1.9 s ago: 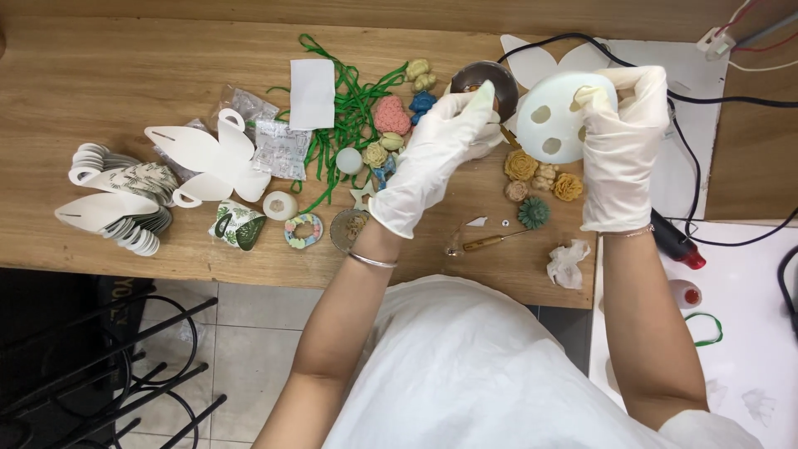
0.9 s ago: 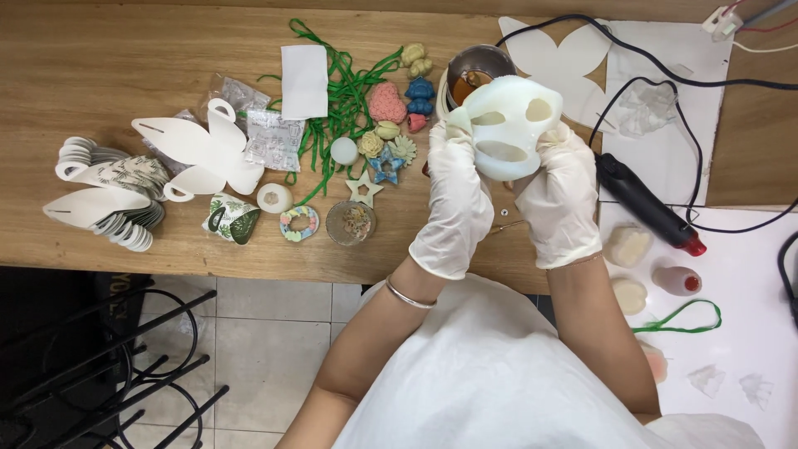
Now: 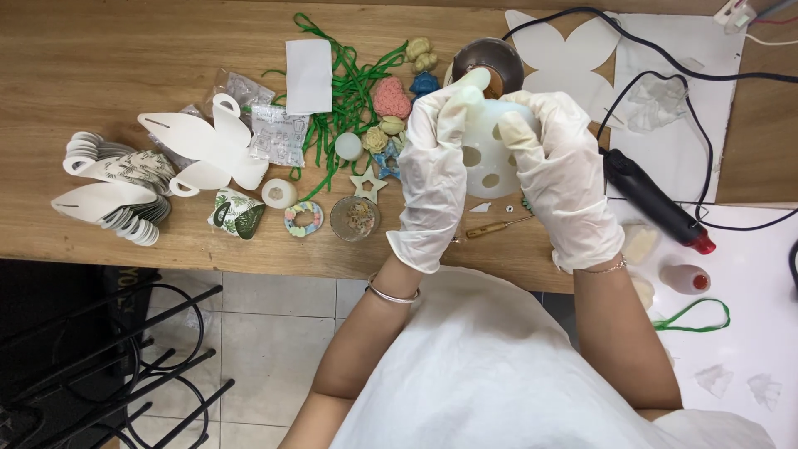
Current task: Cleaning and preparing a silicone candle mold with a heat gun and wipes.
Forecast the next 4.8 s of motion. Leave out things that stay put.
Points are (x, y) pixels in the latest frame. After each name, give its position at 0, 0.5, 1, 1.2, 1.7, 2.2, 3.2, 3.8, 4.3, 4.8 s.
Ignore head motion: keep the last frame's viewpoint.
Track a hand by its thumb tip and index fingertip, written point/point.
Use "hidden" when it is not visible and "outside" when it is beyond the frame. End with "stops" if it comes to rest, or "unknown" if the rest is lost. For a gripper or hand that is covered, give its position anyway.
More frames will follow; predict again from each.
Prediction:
round white silicone mold: (494, 150) (524, 157) (523, 186) (530, 187) (541, 184) (518, 161) (479, 136) (462, 144) (436, 147) (444, 146)
left hand: (462, 105)/(465, 94) (494, 115)/(509, 118) (506, 127)/(515, 157) (527, 143)/(526, 158) (519, 170)/(513, 166) (526, 154)/(497, 130) (496, 147)/(464, 127) (459, 127)/(442, 125) (403, 126)/(420, 114) (357, 117)/(415, 110)
right hand: (502, 123)/(510, 105) (562, 115)/(538, 131) (569, 127)/(525, 158) (575, 137)/(538, 159) (583, 146)/(565, 146) (562, 136)/(562, 123) (506, 140)/(507, 135) (531, 142)/(534, 140) (554, 51)/(540, 57) (500, 102)/(490, 91)

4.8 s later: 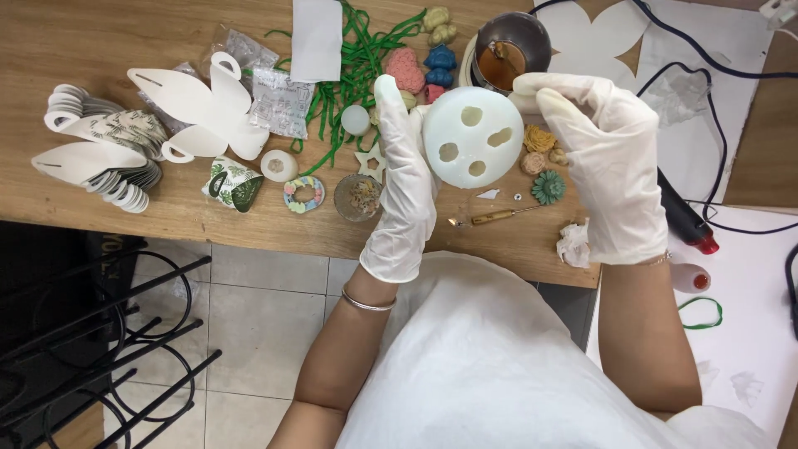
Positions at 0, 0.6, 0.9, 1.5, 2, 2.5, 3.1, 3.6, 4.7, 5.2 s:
round white silicone mold: (473, 137) (496, 158) (508, 155) (431, 188) (467, 210) (450, 187) (424, 187) (484, 204) (539, 181) (540, 184)
metal wax pot with wooden handle: (512, 51) (512, 51) (512, 51) (512, 51) (512, 51) (517, 69) stops
left hand: (383, 98)/(443, 95) (512, 181)/(494, 133) (415, 179)/(385, 128) (378, 283)/(382, 275) (477, 136)/(443, 116) (451, 83)/(441, 65) (404, 67)/(387, 22) (441, 187)/(460, 143) (512, 191)/(508, 145) (514, 189)/(508, 148)
right hand: (544, 96)/(532, 82) (512, 190)/(542, 116) (500, 177)/(515, 140) (442, 188)/(436, 176) (474, 230)/(475, 198) (475, 193)/(473, 176) (438, 201)/(442, 184) (492, 224)/(522, 198) (501, 225)/(548, 203) (493, 218)/(524, 209)

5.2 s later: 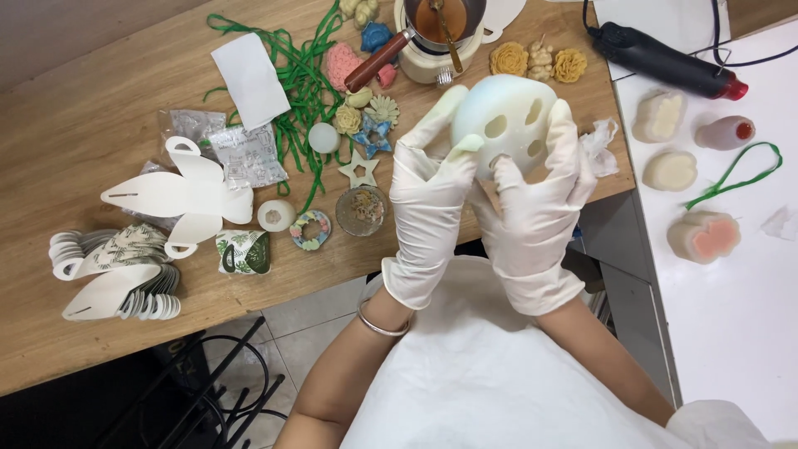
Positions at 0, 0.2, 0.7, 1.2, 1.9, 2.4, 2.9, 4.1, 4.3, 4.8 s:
round white silicone mold: (504, 126) (490, 141) (499, 133) (500, 133) (462, 205) (426, 198) (447, 182) (459, 190) stops
black heat gun with red nozzle: (667, 61) (667, 61) (667, 61) (667, 61) (667, 61) (637, 65) (676, 106) (639, 134) stops
left hand: (474, 148)/(452, 106) (476, 159)/(449, 118) (451, 147)/(429, 118) (451, 151)/(427, 124) (453, 177)/(462, 175) (388, 183)/(405, 179) (395, 166)/(415, 151) (380, 169)/(460, 162) stops
right hand: (476, 179)/(500, 159) (490, 175)/(508, 154) (614, 173)/(617, 178) (577, 176)/(574, 168) (552, 164)/(550, 153) (572, 71)/(603, 27) (649, 114)/(722, 30) (649, 147)/(638, 108) (701, 120)/(691, 71) (686, 135)/(690, 76)

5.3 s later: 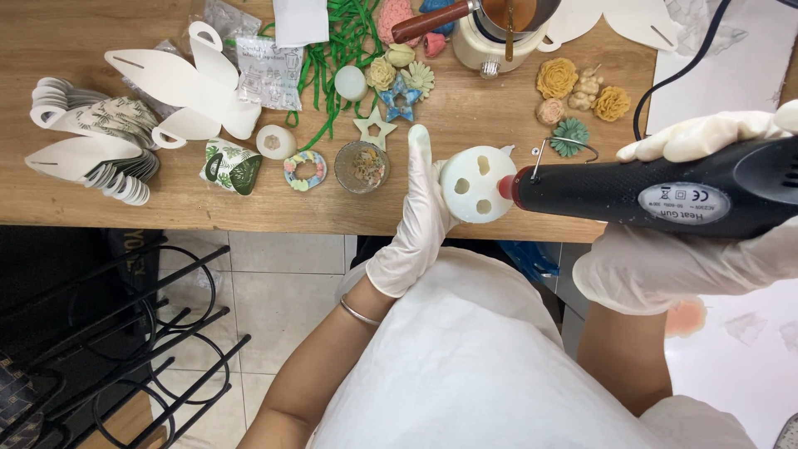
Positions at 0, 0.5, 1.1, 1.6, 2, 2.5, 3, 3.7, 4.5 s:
black heat gun with red nozzle: (661, 192) (664, 191) (666, 191) (666, 191) (665, 192) (663, 198) (716, 145) (673, 75) (636, 109)
left hand: (409, 138)/(486, 160) (410, 139)/(481, 160) (409, 139)/(480, 163) (406, 137)/(478, 156) (406, 137)/(477, 157) (402, 136)/(475, 155) (386, 140)/(461, 148) (394, 135)/(467, 142) (432, 138)/(453, 120)
right hand: (687, 190)/(694, 153) (606, 182)/(751, 134) (580, 203)/(724, 128) (731, 159)/(778, 124) (724, 165)/(765, 133) (639, 252)/(681, 163) outside/(771, 70) outside/(732, 22) (585, 188)/(598, 174)

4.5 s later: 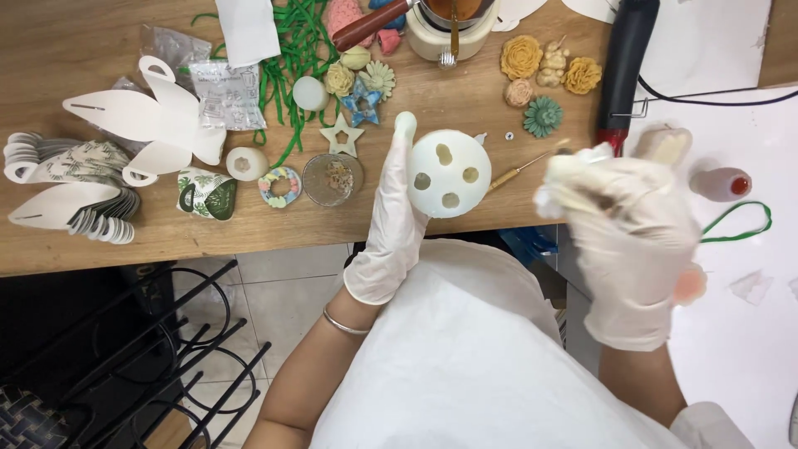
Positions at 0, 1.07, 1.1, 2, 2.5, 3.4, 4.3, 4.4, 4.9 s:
round white silicone mold: (448, 173) (421, 192) (422, 192) (419, 197) (426, 190) (416, 180) (443, 140) (416, 120) (428, 146)
crumpled white wipe: (571, 178) (451, 190) (448, 190) (464, 215) (471, 227) (482, 208) (553, 206) (557, 201) (545, 192)
left hand: (392, 145)/(416, 121) (385, 161)/(401, 180) (384, 161)/(400, 181) (423, 189)/(407, 183) (430, 184)/(410, 161) (379, 156)/(387, 165) (441, 157)/(456, 125) (432, 153)/(443, 116) (432, 153)/(433, 125)
right hand: (549, 183)/(560, 168) (439, 201)/(444, 192) (436, 201)/(441, 192) (451, 206)/(451, 205) (459, 209)/(453, 214) (476, 195)/(478, 197) (563, 175)/(557, 172) (567, 178)/(565, 172) (560, 169)/(556, 157)

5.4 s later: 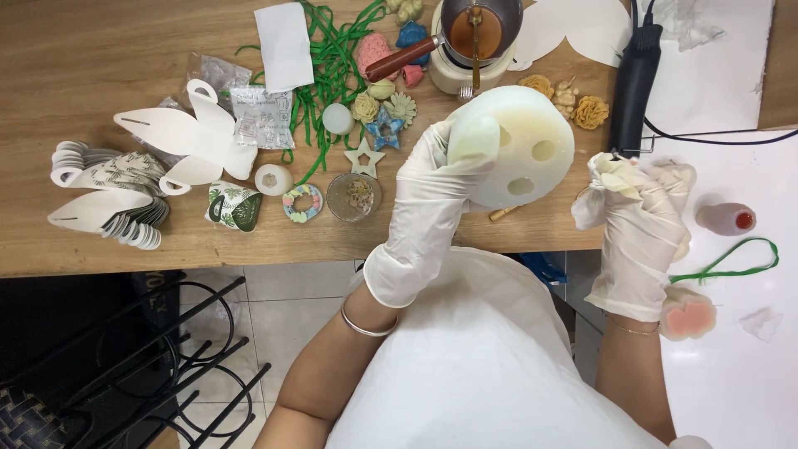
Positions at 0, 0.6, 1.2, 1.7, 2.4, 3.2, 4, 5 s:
round white silicone mold: (514, 146) (491, 154) (476, 166) (476, 169) (425, 139) (473, 178) (462, 139) (432, 134)
crumpled white wipe: (595, 193) (603, 208) (520, 214) (479, 219) (561, 254) (468, 226) (510, 233) (545, 240)
left hand: (489, 152)/(482, 115) (483, 162)/(461, 133) (481, 178)/(462, 142) (488, 191)/(462, 142) (407, 134)/(393, 111) (470, 200)/(461, 142) (474, 170)/(441, 100) (428, 154)/(402, 104)
right hand: (606, 164)/(604, 164) (621, 180)/(622, 162) (502, 168)/(500, 158) (489, 156)/(478, 154) (545, 204)/(527, 206) (491, 158)/(478, 160) (498, 144)/(484, 156) (529, 181)/(509, 179)

